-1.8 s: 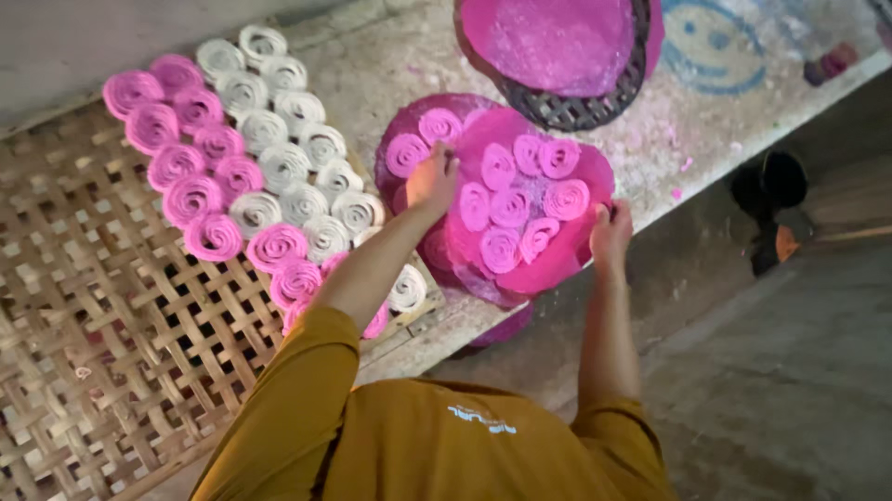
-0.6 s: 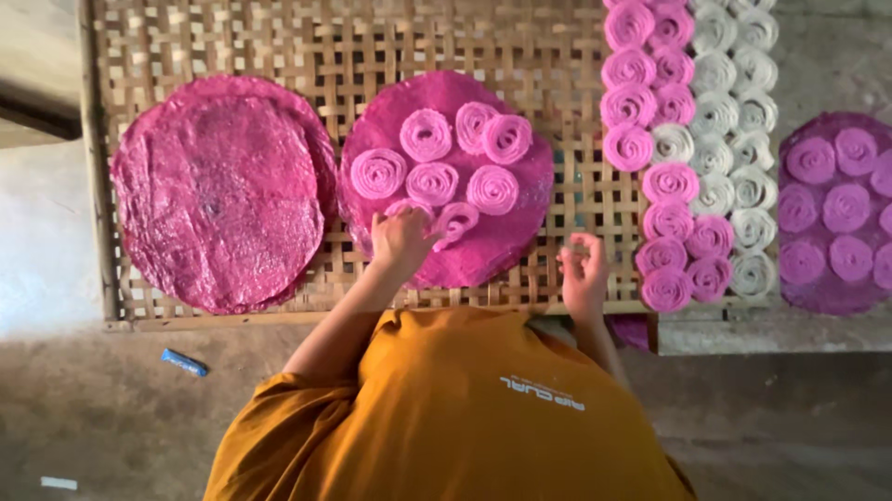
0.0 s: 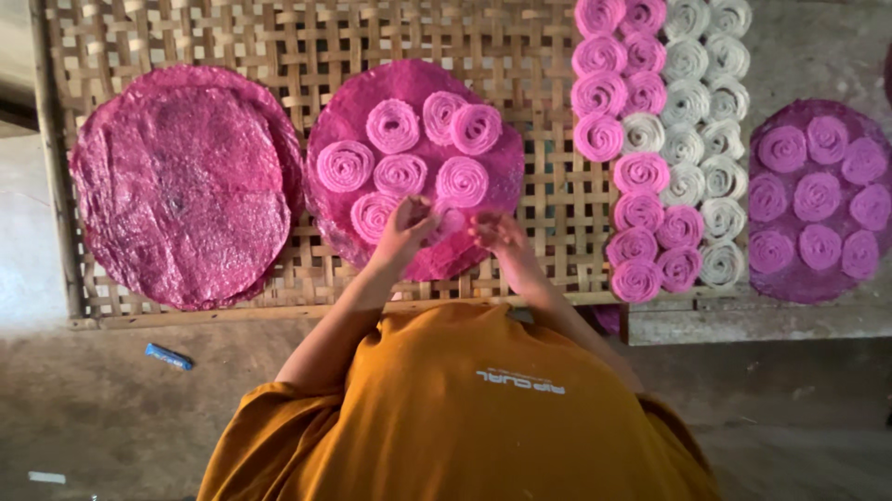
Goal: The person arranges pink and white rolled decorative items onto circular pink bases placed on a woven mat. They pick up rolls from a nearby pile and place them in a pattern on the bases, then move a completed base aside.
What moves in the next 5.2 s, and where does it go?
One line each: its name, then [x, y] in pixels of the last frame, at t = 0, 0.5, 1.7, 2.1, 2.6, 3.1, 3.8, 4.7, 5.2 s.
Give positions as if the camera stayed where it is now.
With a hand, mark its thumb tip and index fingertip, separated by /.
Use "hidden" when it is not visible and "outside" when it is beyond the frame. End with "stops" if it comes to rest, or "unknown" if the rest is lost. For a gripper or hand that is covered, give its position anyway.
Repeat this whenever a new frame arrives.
pink spiral roll: [447, 223] [513, 197] [587, 184] [589, 187] [587, 181] [591, 187] [603, 180] stops
pink spiral roll: [475, 128] [475, 128] [475, 128] [475, 128] [475, 128] [475, 128] [498, 138] [594, 228] [617, 222]
pink spiral roll: [445, 117] [445, 117] [445, 117] [445, 117] [445, 117] hidden hidden [470, 109] [458, 117]
left hand: [436, 219]/[435, 207] [511, 214]/[502, 179] [581, 180]/[585, 164] [578, 184]/[590, 163] [579, 212]/[585, 204] [479, 125]/[466, 99] [490, 133]/[496, 117] [481, 117]/[471, 78] [449, 109]/[441, 85]
right hand: [477, 229]/[470, 221] [532, 215]/[529, 208] [612, 188]/[620, 179] [622, 198]/[632, 182] [601, 194]/[605, 172] [595, 190]/[597, 178] [540, 200]/[539, 192] [606, 225]/[610, 215] [634, 199]/[646, 185]

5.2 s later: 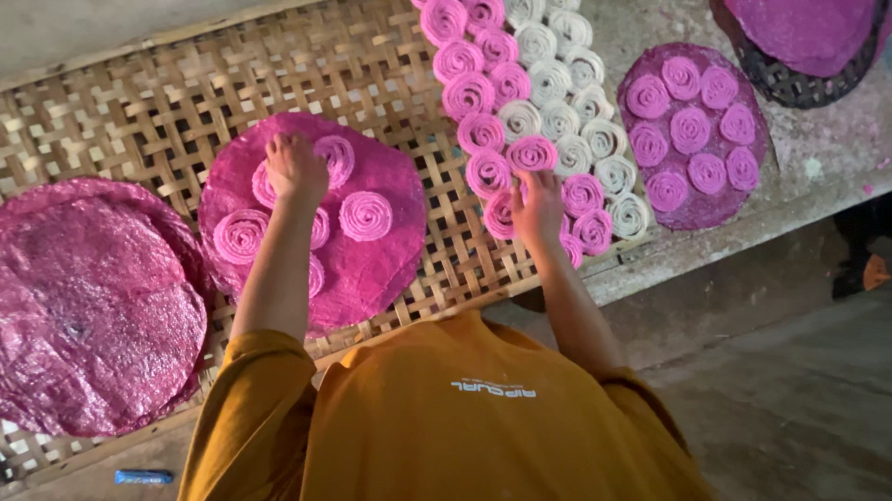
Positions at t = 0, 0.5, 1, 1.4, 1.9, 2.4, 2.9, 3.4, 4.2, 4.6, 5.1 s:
pink spiral roll: [488, 174] [489, 173] [473, 195] stops
pink spiral roll: [503, 214] [502, 214] [502, 214] [502, 214] [502, 214] [502, 214] [506, 222] [462, 241] stops
pink spiral roll: [332, 160] [340, 159] [471, 257] [509, 252] [496, 266] stops
pink spiral roll: [365, 216] [365, 216] [365, 216] [364, 219] [470, 279] [534, 294] [507, 285] [469, 298] hidden hidden hidden
pink spiral roll: [270, 182] [270, 182] [270, 182] [270, 182] [270, 182] [270, 182] [270, 182] [270, 182] [222, 232] [230, 216] [358, 32]
pink spiral roll: [243, 235] [243, 235] [243, 235] [243, 235] [243, 235] [243, 235] [243, 235] [243, 235] [183, 284] [198, 278] [221, 269]
left hand: [318, 157]/[302, 137] [328, 159]/[322, 146] [422, 236]/[419, 217] [368, 227]/[349, 200] [475, 289]/[469, 264] [506, 243]/[509, 230] [506, 240]/[511, 220] [338, 233]/[338, 221] [195, 303]/[156, 299] [202, 286]/[180, 285] [226, 272]/[211, 259]
right hand: [513, 187]/[518, 171] [503, 166]/[507, 154] [491, 250]/[478, 241] [512, 249]/[524, 227] [492, 268]/[463, 266] [531, 302]/[532, 285] [513, 288]/[520, 261] [462, 267]/[462, 253] [224, 229]/[228, 225] [239, 226]/[243, 219] [361, 36]/[361, 19]

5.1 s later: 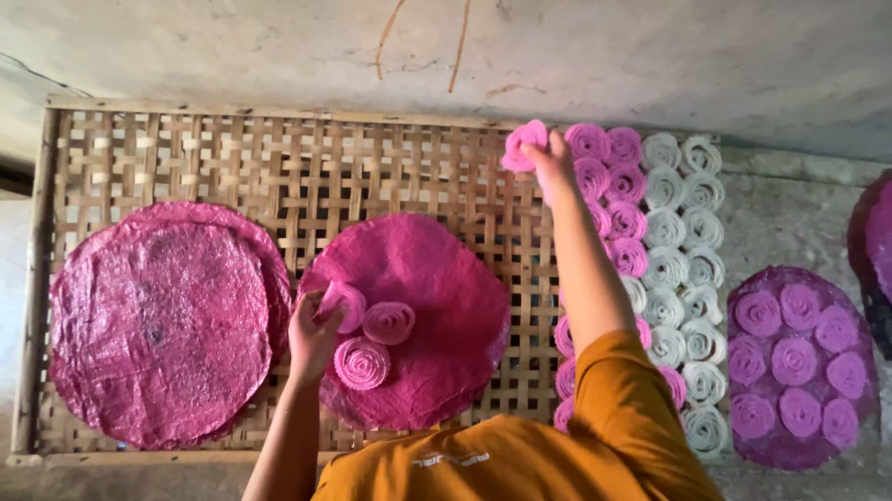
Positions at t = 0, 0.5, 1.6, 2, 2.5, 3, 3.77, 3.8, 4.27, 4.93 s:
bright pink round mat: [404, 321] [404, 321] [404, 321] [404, 321] [404, 321] [404, 321] [411, 294] [410, 293] [151, 307] [170, 328]
pink spiral roll: [525, 145] [548, 135] [539, 126] stops
pink spiral roll: [340, 305] [362, 255] [545, 167] [532, 155] stops
pink spiral roll: [389, 321] [389, 321] [400, 314] [441, 312] [536, 189] [536, 186] [531, 177] stops
pink spiral roll: [361, 362] [361, 362] [361, 362] [361, 362] [372, 342] [374, 335] [528, 216] [527, 217] [531, 208] [531, 208]
pink spiral roll: hidden hidden hidden hidden hidden hidden hidden hidden [446, 257] [526, 245]
left hand: [342, 308]/[333, 291] [375, 265]/[373, 253] [387, 315]/[375, 301] [447, 320]/[442, 311] [367, 343]/[349, 324] [383, 328]/[377, 318] [325, 271]/[308, 257] [321, 269]/[306, 258] [58, 389]/[35, 377] [397, 234]/[380, 209]
right hand: [526, 148]/[530, 135] [557, 139]/[575, 110] [551, 163]/[559, 135] [475, 295]/[452, 309] [542, 185]/[544, 169] [513, 205]/[519, 195] [536, 219]/[542, 192] [534, 221]/[541, 192] [437, 278]/[442, 260] [532, 240]/[538, 224]

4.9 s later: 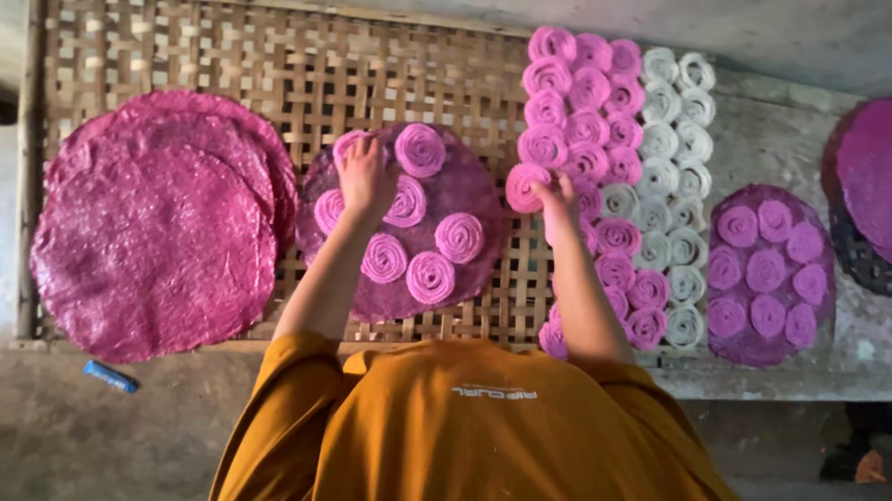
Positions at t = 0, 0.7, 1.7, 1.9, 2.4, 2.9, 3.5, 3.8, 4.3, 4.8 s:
pink spiral roll: [527, 186] [548, 192] stops
pink spiral roll: [420, 149] [493, 222] [536, 225] [533, 225] [548, 232] stops
pink spiral roll: [459, 237] hidden [465, 252] [471, 259] [496, 282] [522, 269] [527, 264] [527, 264] [537, 269] [541, 265]
pink spiral roll: [429, 277] [429, 277] [429, 277] [429, 277] [429, 277] [428, 283] [467, 287] [517, 303] [534, 307] [534, 307]
left hand: [395, 168]/[378, 139] [488, 236]/[485, 207] [475, 254]/[466, 237] [477, 265]/[468, 243] [499, 293]/[498, 271] [417, 280]/[414, 259] [469, 298]/[470, 283] [436, 242]/[438, 229] [397, 197]/[388, 170] [401, 203]/[402, 188]
right hand: [534, 181]/[540, 166] [516, 215]/[497, 212] [531, 238]/[539, 222] [532, 228]/[534, 226] [522, 273]/[508, 271] [530, 276]/[537, 254] [512, 294]/[513, 276] [517, 309]/[518, 295] [546, 276]/[555, 259] [548, 260]/[556, 248]

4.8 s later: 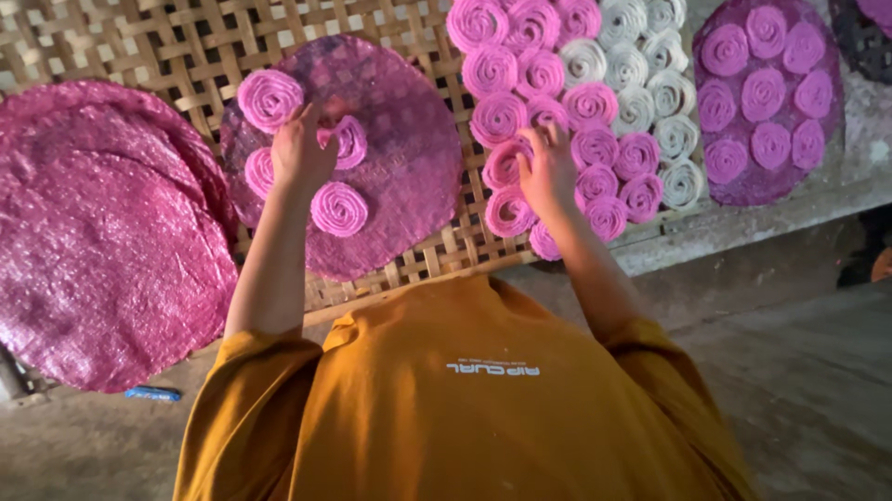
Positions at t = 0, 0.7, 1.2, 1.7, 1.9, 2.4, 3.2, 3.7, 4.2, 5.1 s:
pink spiral roll: [509, 212] [509, 212] [509, 212] [503, 217] [503, 216] [505, 214] hidden hidden [525, 225] [525, 225]
pink spiral roll: [343, 142] [490, 255] [499, 254] [497, 260] [499, 259] [498, 256] [506, 262] stops
pink spiral roll: [270, 100] [270, 100] [270, 100] [270, 100] [270, 100] [270, 100] [270, 100] [294, 58] outside outside
pink spiral roll: [263, 171] [263, 171] [263, 171] [263, 171] [263, 171] [263, 171] [281, 194] [294, 200] [312, 179] outside
pink spiral roll: [339, 209] [339, 209] [339, 209] [339, 209] [339, 209] [339, 209] [339, 209] [339, 209] [339, 209] [365, 229]
left hand: [332, 137]/[327, 120] [479, 225]/[482, 207] [471, 223]/[474, 205] [485, 265]/[483, 253] [485, 269]/[486, 258] [481, 256]/[481, 244] [276, 182]/[232, 159] [290, 200]/[278, 183] [311, 181]/[301, 167] [370, 198]/[352, 168]
right hand: [514, 158]/[519, 142] [496, 260]/[496, 239] [512, 254]/[519, 229] [510, 226]/[516, 218] [508, 223]/[514, 219] [522, 218]/[525, 212] [321, 160]/[304, 145] [309, 35]/[300, 38] outside outside

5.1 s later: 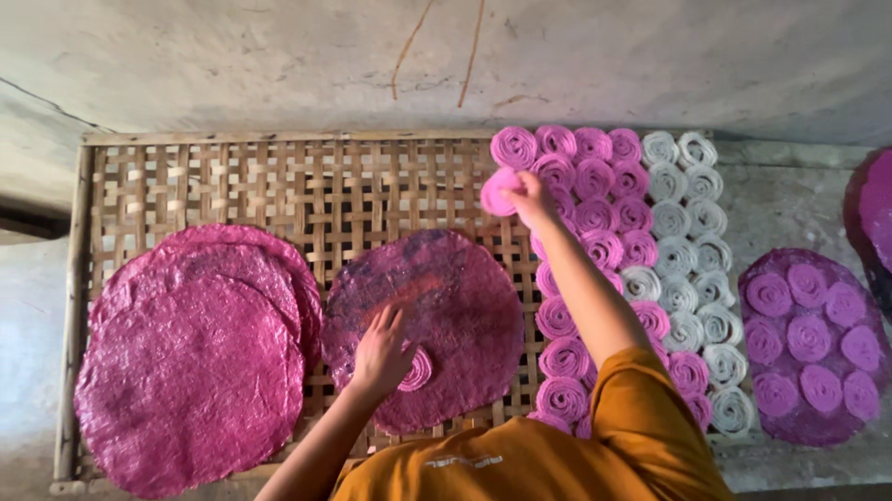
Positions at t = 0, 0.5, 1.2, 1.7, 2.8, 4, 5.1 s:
mottled purple round mat: [422, 330] [422, 330] [418, 320] [227, 331] hidden hidden [163, 349]
magenta round mat: [813, 345] [813, 345] [813, 345] [813, 345] [846, 354] [841, 357] [364, 308]
pink spiral roll: [503, 192] [506, 168] stops
pink spiral roll: [411, 367] [412, 363] [511, 203] [498, 194] stops
pink spiral roll: [768, 294] [768, 294] [768, 294] [768, 294] [804, 273] [760, 285] [372, 253]
pink spiral roll: [808, 285] [808, 285] [808, 285] [808, 285] [849, 296] [800, 280] [381, 222]
pink spiral roll: [846, 305] [846, 305] [846, 305] [846, 305] outside [873, 315] [415, 252]
pink spiral roll: [761, 341] [761, 341] [761, 341] [761, 341] [798, 292] [768, 344] [300, 310]
pink spiral roll: [808, 338] [808, 338] [808, 338] [808, 338] [825, 334] [815, 339] [361, 306]
pink spiral roll: [860, 348] [860, 348] [860, 348] [860, 348] outside outside [415, 315]
pink spiral roll: [775, 394] [775, 394] [775, 394] [775, 394] [768, 333] [773, 391] [308, 369]
pink spiral roll: [821, 388] [821, 388] [821, 388] [821, 388] [782, 389] [834, 391] [365, 362]
pink spiral roll: [860, 394] [860, 394] [860, 394] [860, 394] [844, 388] [890, 401] [413, 363]
left hand: [419, 337]/[409, 309] [411, 363]/[398, 344] [355, 304]/[331, 274] [152, 352]/[145, 345] [706, 269]/[705, 240] [722, 270]/[716, 248] [319, 224]/[329, 205]
right hand: [502, 190]/[508, 179] [477, 255]/[478, 253] [513, 204]/[520, 186] [548, 238]/[560, 218] [840, 374]/[843, 381] [863, 351]/[861, 353] [483, 302]/[485, 297]

